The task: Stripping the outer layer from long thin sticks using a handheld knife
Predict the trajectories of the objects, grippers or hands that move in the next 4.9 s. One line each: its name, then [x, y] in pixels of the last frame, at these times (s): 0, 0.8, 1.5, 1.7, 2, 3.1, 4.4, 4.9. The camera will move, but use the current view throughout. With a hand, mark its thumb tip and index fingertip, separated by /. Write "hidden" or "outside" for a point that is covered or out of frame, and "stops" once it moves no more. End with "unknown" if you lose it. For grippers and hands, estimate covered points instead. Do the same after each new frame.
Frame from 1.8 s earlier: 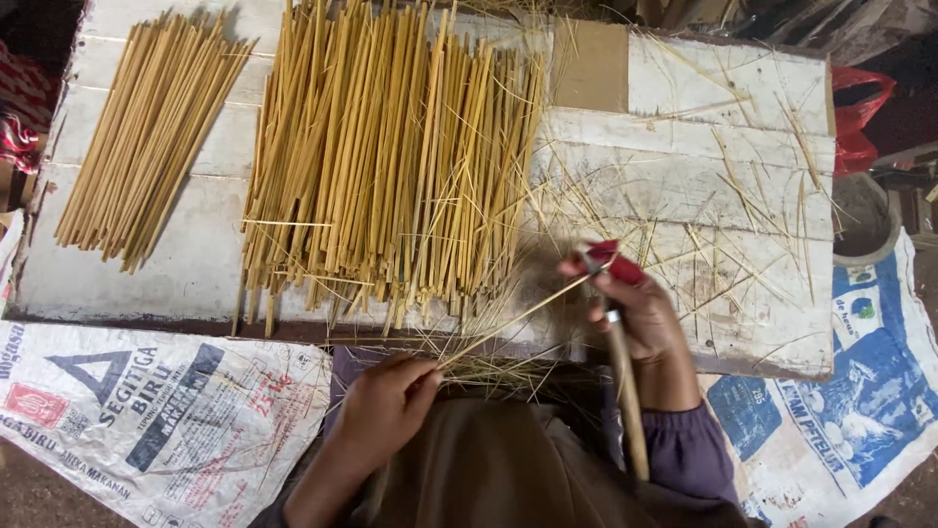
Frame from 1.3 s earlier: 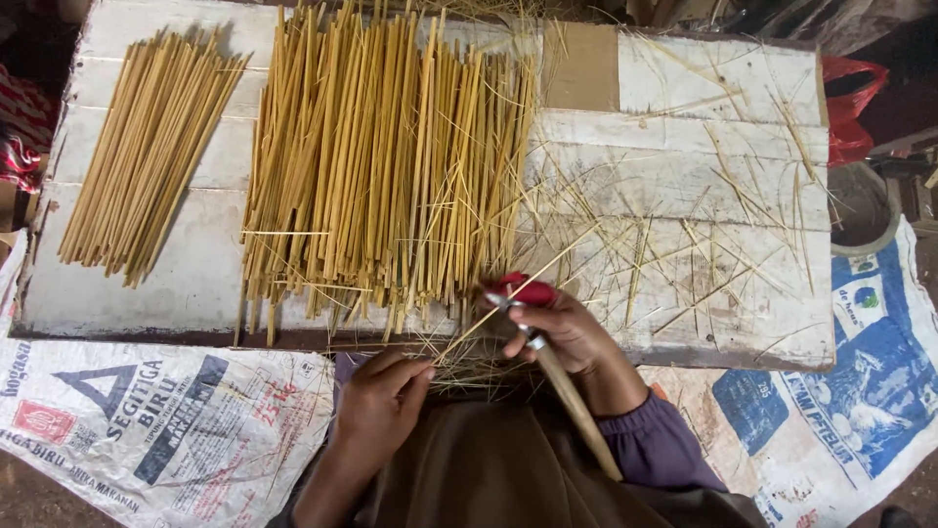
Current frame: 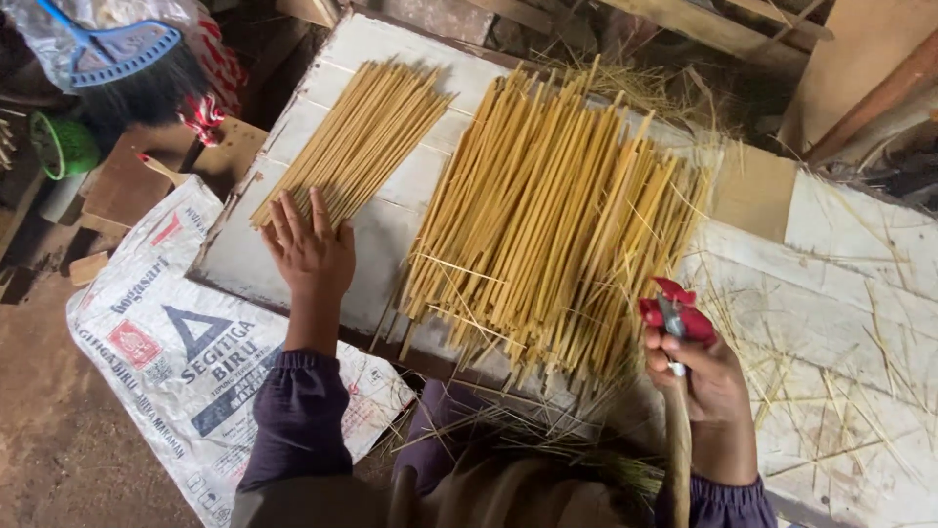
wooden-handled knife: [677, 411] outside [664, 526] [780, 519] [654, 526] [810, 510] [742, 517] [773, 501]
thin bamboo stick: hidden hidden [676, 418] [661, 435] [661, 423] [645, 438] [636, 439] [647, 438]
left hand: [349, 218]/[312, 187] [620, 358]/[615, 345] [614, 456]/[618, 453] [595, 473]/[596, 466] [604, 461]/[615, 454] [579, 479]/[585, 463] [575, 477]/[583, 479] [583, 480]/[602, 474]
right hand: [664, 343]/[653, 320] [780, 458]/[774, 434] [635, 454]/[614, 430] [768, 425]/[749, 382] [621, 460]/[605, 448] [808, 413]/[791, 361] [723, 431]/[691, 396] [757, 414]/[729, 374]

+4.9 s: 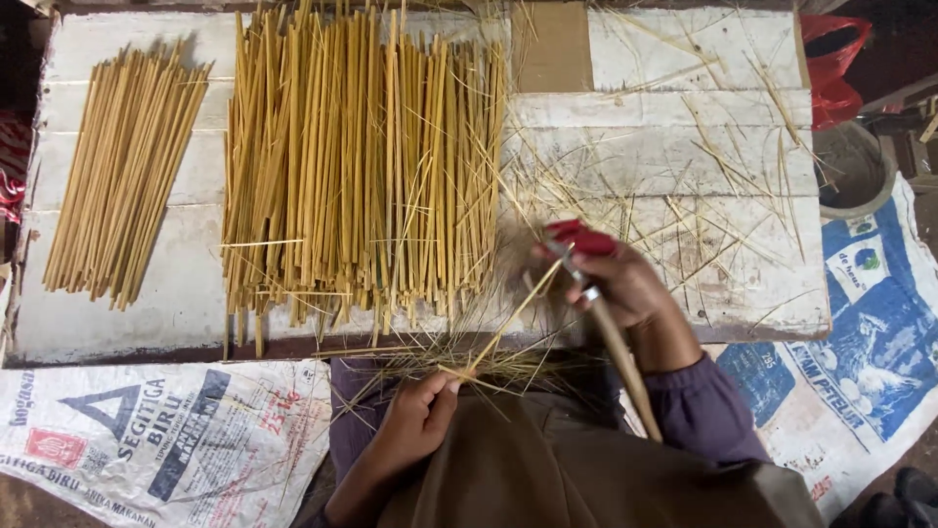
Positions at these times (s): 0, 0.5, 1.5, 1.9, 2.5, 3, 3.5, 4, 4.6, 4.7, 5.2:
wooden-handled knife: [610, 333] [613, 342] [621, 333] [577, 367] [611, 346] [577, 358] [570, 355] [532, 386] [618, 372] [625, 377] [614, 357]
thin bamboo stick: [506, 324] [509, 327] [515, 324] [509, 315] [505, 325] [500, 317] [460, 351] [437, 381] [432, 252] [370, 223] [529, 295]
left hand: [455, 387]/[476, 374] [457, 389]/[480, 384] [450, 392]/[471, 385] [454, 381]/[463, 366] [444, 387]/[450, 381] [449, 369]/[452, 367] [453, 372]/[454, 350] [462, 363]/[461, 371] [456, 278]/[465, 283] [458, 273]/[460, 270] [421, 343]/[436, 307]
right hand: [574, 261]/[548, 236] [571, 266]/[547, 245] [588, 260]/[567, 239] [534, 307]/[513, 282] [574, 272]/[552, 257] [540, 297]/[521, 273] [536, 306]/[525, 287] [492, 348]/[474, 310] [600, 310]/[585, 283] [606, 315]/[594, 286] [594, 286]/[587, 285]

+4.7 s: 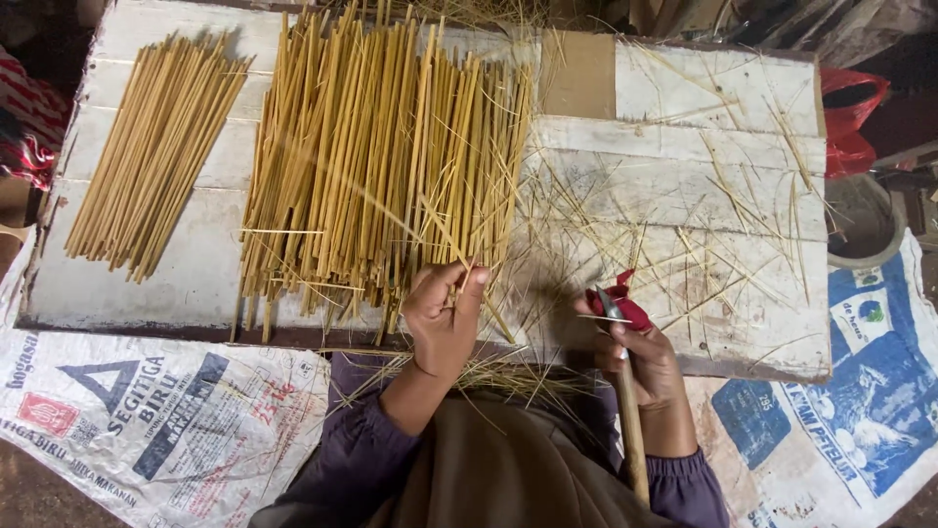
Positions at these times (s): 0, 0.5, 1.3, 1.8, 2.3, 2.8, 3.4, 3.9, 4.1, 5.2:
wooden-handled knife: [627, 393] [618, 372] [618, 366] [638, 360] [575, 390] [536, 407] [622, 353] [581, 389] [598, 372] [588, 378]
thin bamboo stick: [393, 217] [540, 303] [525, 326] [529, 320] [511, 332] [514, 333] [517, 336] [514, 336] [511, 341] [501, 336]
left hand: [472, 274]/[475, 272] [432, 338]/[449, 305] [468, 371]/[471, 362] [463, 375]/[464, 369] [462, 379]/[465, 379] [470, 376]/[484, 357] [463, 390]/[476, 380] [465, 388]/[473, 388] [466, 387]/[469, 387] [462, 365]/[456, 371]
right hand: [613, 331]/[604, 301] [604, 300]/[596, 299] [593, 293]/[576, 270] [622, 285]/[605, 255] [541, 328]/[525, 288] [498, 362]/[487, 359] [599, 277]/[574, 255] [550, 321]/[526, 279] [565, 310]/[548, 272] [562, 306]/[542, 282]

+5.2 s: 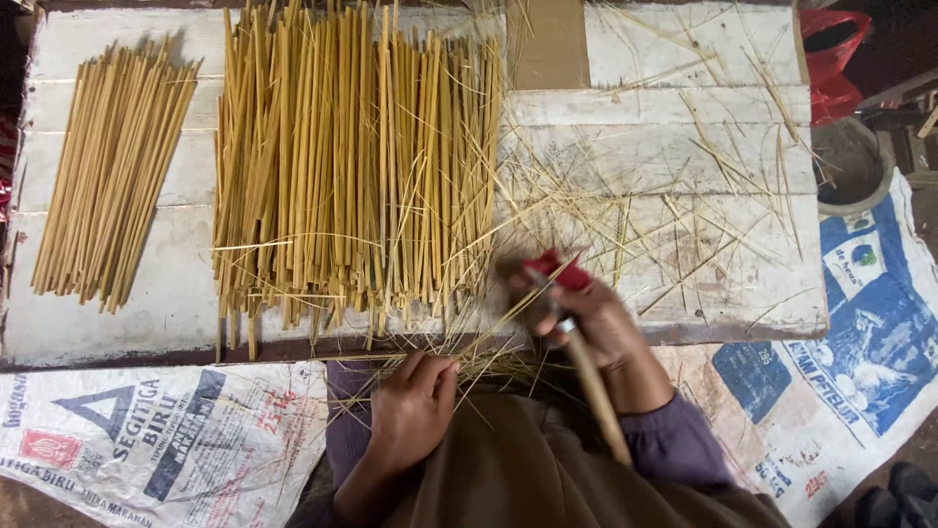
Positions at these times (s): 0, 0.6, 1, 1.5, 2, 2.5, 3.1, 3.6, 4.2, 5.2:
wooden-handled knife: [583, 364] [531, 388] [545, 380] [611, 367] [600, 370] [589, 359] [575, 363] [515, 383] [631, 320] [545, 342]
thin bamboo stick: [491, 330] [445, 375] [435, 378] [422, 390] [524, 310] [498, 330] [522, 295] [490, 306] [445, 332] hidden
left hand: [453, 365]/[449, 371] [463, 361]/[461, 372] [460, 361]/[460, 358] [462, 369]/[458, 365] [454, 378]/[461, 361] [434, 392]/[440, 393] [436, 378]/[441, 370] [449, 350]/[452, 336] [350, 414]/[355, 404] [145, 284]/[121, 286]
right hand: [549, 294]/[528, 270] [489, 348]/[474, 332] [504, 326]/[482, 295] [586, 289]/[569, 247] [568, 292]/[548, 270] [549, 296]/[529, 274] [535, 302]/[515, 270] [470, 340]/[457, 332] [609, 241]/[599, 219] [517, 274]/[496, 263]

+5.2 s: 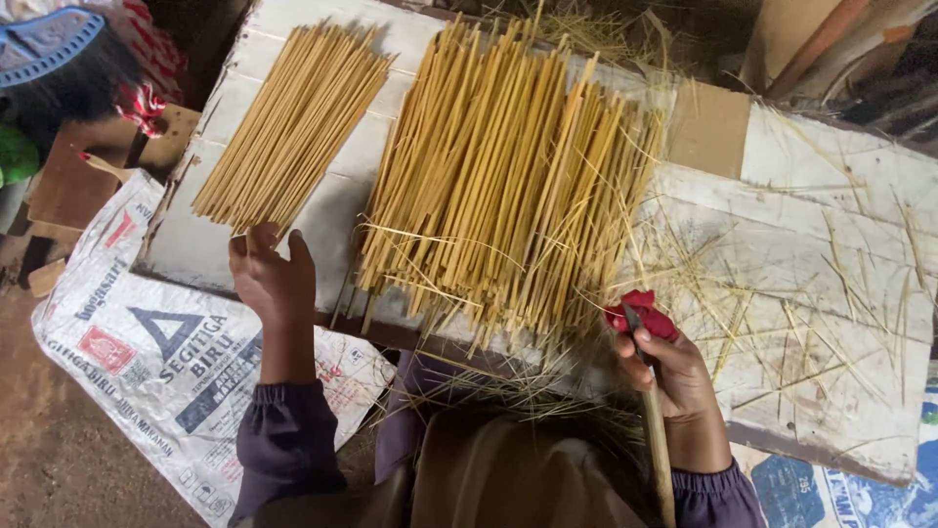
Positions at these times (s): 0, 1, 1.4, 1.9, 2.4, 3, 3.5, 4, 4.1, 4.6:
wooden-handled knife: [652, 411] [679, 456] [692, 463] [644, 456] [652, 455] [728, 420] [752, 427] [748, 433] [741, 444] [640, 454]
thin bamboo stick: hidden hidden [596, 343] [631, 358] [639, 358] [620, 378] [608, 388] [625, 385] [620, 377] [623, 371]
left hand: [293, 238]/[278, 234] [508, 275]/[497, 246] [527, 422]/[545, 398] [564, 408]/[569, 397] [569, 414]/[574, 409] [551, 426]/[561, 416] [536, 434]/[542, 425] [551, 431]/[552, 421] [553, 422]/[549, 412] [554, 416]/[557, 412]
right hand: [639, 336]/[618, 319] [667, 382]/[660, 364] [692, 380]/[644, 331] [615, 392]/[593, 348] [627, 395]/[597, 358] [715, 342]/[692, 309] [748, 349]/[720, 310] [738, 352]/[715, 326] [734, 358]/[697, 319] [608, 402]/[588, 373]

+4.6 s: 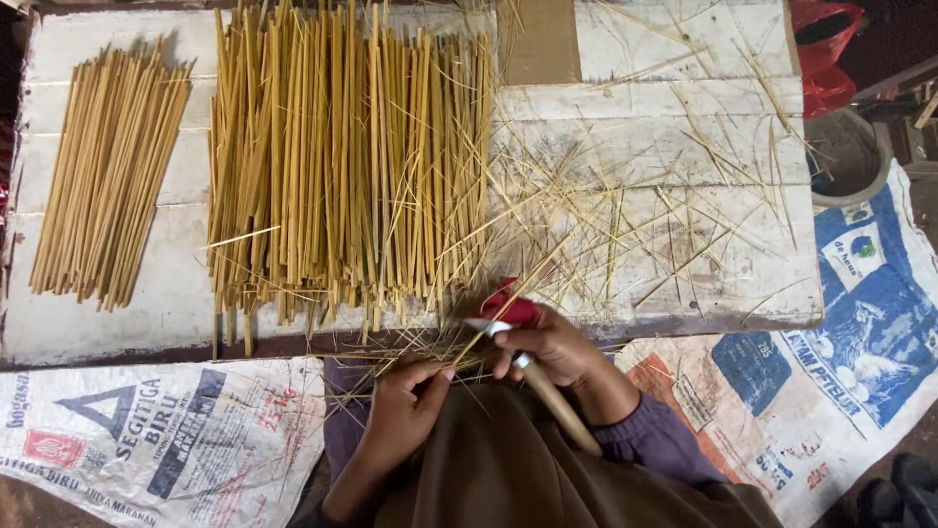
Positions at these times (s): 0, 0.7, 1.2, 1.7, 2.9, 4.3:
wooden-handled knife: [538, 380] [539, 377] [525, 383] [520, 385] [595, 338] [525, 390]
thin bamboo stick: [506, 307] [506, 303] [505, 296] [504, 300] [495, 308] [444, 370]
left hand: [448, 372]/[454, 367] [449, 365]/[452, 361] [448, 360]/[447, 351] [447, 362]/[445, 357] [427, 364]/[425, 357] [455, 360]/[462, 348]
right hand: [495, 342]/[475, 320] [498, 338]/[488, 332] [481, 342]/[469, 327] [479, 344]/[459, 317] [562, 272]/[552, 247] [483, 351]/[467, 334]

